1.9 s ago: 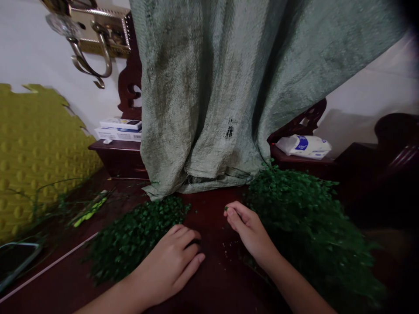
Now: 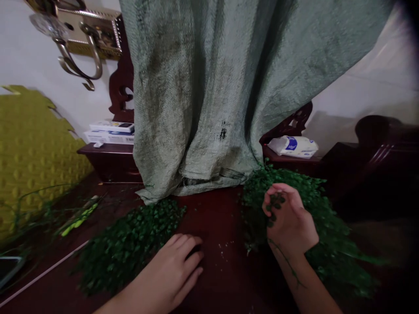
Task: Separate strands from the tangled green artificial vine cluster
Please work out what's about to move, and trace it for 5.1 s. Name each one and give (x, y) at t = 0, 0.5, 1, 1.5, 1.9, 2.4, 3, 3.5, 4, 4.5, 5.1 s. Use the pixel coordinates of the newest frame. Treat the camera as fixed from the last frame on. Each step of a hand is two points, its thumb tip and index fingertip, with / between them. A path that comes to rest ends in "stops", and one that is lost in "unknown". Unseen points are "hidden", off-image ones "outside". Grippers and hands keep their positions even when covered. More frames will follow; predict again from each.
small green artificial vine sprig: (274, 212) (299, 210) (314, 211) (305, 209) (296, 208) (287, 206) (275, 206) (231, 215) (211, 229) (201, 227) hidden
left hand: (198, 268)/(207, 261) (232, 289)/(244, 279) (273, 300)/(274, 271) (240, 230)/(238, 215) (231, 221)/(231, 208) (221, 215)/(223, 205) (220, 216)/(216, 203) (183, 219)/(186, 208) (182, 236)/(191, 233) (182, 252)/(194, 251) (182, 263)/(191, 262)
right hand: (289, 201)/(277, 188) (324, 201)/(306, 190) (346, 204)/(324, 191) (329, 201)/(308, 190) (315, 200)/(296, 189) (305, 201)/(283, 191) (284, 200)/(267, 193) (222, 216)/(222, 208) (196, 223)/(192, 224) (197, 229)/(187, 227) (197, 244)/(195, 249)

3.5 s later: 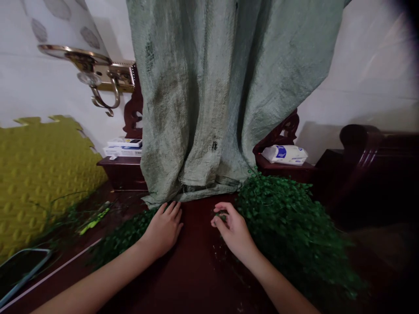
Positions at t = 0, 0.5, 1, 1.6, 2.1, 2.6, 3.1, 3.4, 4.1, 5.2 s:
small green artificial vine sprig: (222, 216) (204, 229) (196, 228) hidden hidden (203, 242) (200, 242) (199, 238) (204, 238) (206, 239)
left hand: (182, 222)/(185, 212) (179, 235)/(188, 234) (179, 249)/(189, 249) (178, 260)/(187, 259) stops
right hand: (213, 217)/(214, 211) (191, 222)/(188, 225) (192, 230)/(184, 228) (193, 244)/(191, 249) (195, 246)/(186, 232) (194, 244)/(196, 241) (198, 251)/(193, 244) (203, 240)/(193, 243) (197, 238)/(189, 236) (199, 241)/(192, 244)

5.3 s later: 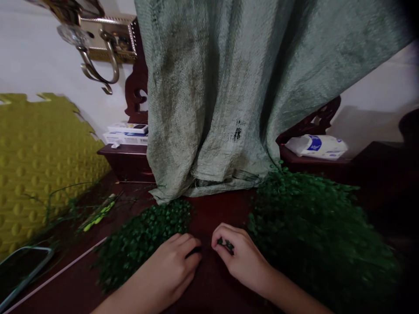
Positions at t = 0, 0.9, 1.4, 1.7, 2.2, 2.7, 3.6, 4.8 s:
small green artificial vine sprig: (225, 245) (228, 234) (225, 236) (215, 235) (221, 238) (227, 242) (227, 237) (216, 234)
left hand: (194, 264)/(203, 266) (198, 264)/(210, 259) (204, 273)/(220, 248) (202, 266)/(214, 251) (212, 270)/(222, 245) (202, 249)/(206, 238) (199, 246)/(204, 237) (192, 246)/(200, 238)
right hand: (217, 246)/(214, 250) (221, 230)/(213, 232) (216, 233)/(212, 233) (219, 236)/(204, 233) (221, 231)/(208, 227) (217, 238)/(207, 239) (218, 236)/(215, 234) (218, 238)/(210, 236)

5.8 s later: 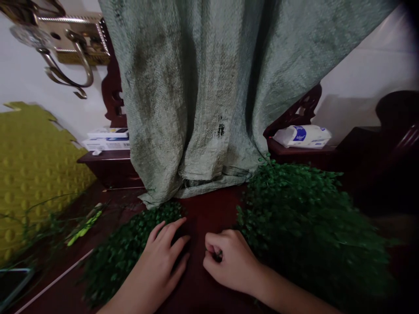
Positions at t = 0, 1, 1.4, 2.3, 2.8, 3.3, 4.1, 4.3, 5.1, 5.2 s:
small green artificial vine sprig: (217, 256) (225, 243) (215, 264) (203, 232) (232, 224) (230, 230) (227, 232) (229, 230) (216, 234) (212, 232)
left hand: (182, 251)/(192, 240) (182, 252)/(194, 241) (182, 252)/(192, 242) (190, 259)/(202, 245) (198, 255)/(200, 264) (187, 258)/(192, 265) (190, 263)/(196, 266) (188, 258)/(191, 263) (177, 243)/(178, 251) (176, 243)/(177, 252)
right hand: (210, 254)/(214, 259) (212, 235)/(201, 222) (206, 266)/(206, 270) (209, 238)/(194, 225) (202, 252)/(188, 231) (203, 257)/(186, 238) (201, 261)/(184, 235) (200, 259)/(182, 236) (210, 233)/(210, 232) (210, 232)/(213, 243)

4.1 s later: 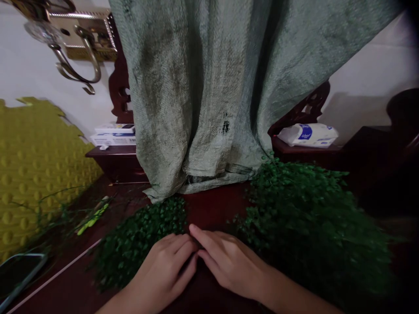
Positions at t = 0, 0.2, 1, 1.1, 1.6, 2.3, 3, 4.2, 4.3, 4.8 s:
small green artificial vine sprig: (230, 227) (232, 224) (219, 229) (215, 227) (205, 241) (206, 245) (215, 226) (221, 220) stops
left hand: (194, 255)/(199, 258) (192, 251)/(195, 255) (182, 236)/(182, 243) (180, 236)/(181, 244) (188, 245)/(201, 236) (193, 249)/(199, 252) (202, 267)/(215, 240) (198, 263)/(203, 266) (198, 264)/(202, 268) (197, 264)/(201, 269)
right hand: (204, 253)/(188, 228) (204, 251)/(187, 229) (213, 227)/(213, 227) (213, 227)/(216, 237) (201, 244)/(207, 253) (201, 245)/(199, 251) (211, 232)/(200, 232) (211, 236)/(194, 224) (211, 237)/(195, 224) (207, 243)/(194, 239)

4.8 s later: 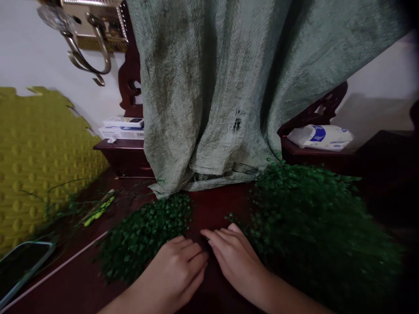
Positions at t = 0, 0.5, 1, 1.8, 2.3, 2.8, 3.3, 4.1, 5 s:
small green artificial vine sprig: (229, 220) (227, 222) (228, 223) (224, 243) (224, 240) (221, 243) (219, 233) (230, 221) (224, 246)
left hand: (203, 262)/(206, 268) (203, 263)/(206, 267) (204, 264)/(205, 270) (203, 264)/(205, 269) (203, 262)/(209, 264) (200, 259)/(212, 249) (200, 259)/(209, 253) (200, 260)/(208, 256) (199, 261)/(208, 258)
right hand: (212, 241)/(200, 236) (209, 242)/(204, 246) (211, 244)/(220, 259) (220, 247)/(203, 233) (221, 241)/(206, 230) (219, 240)/(208, 245) (215, 235)/(204, 237) (210, 240)/(215, 252) (211, 241)/(218, 252)

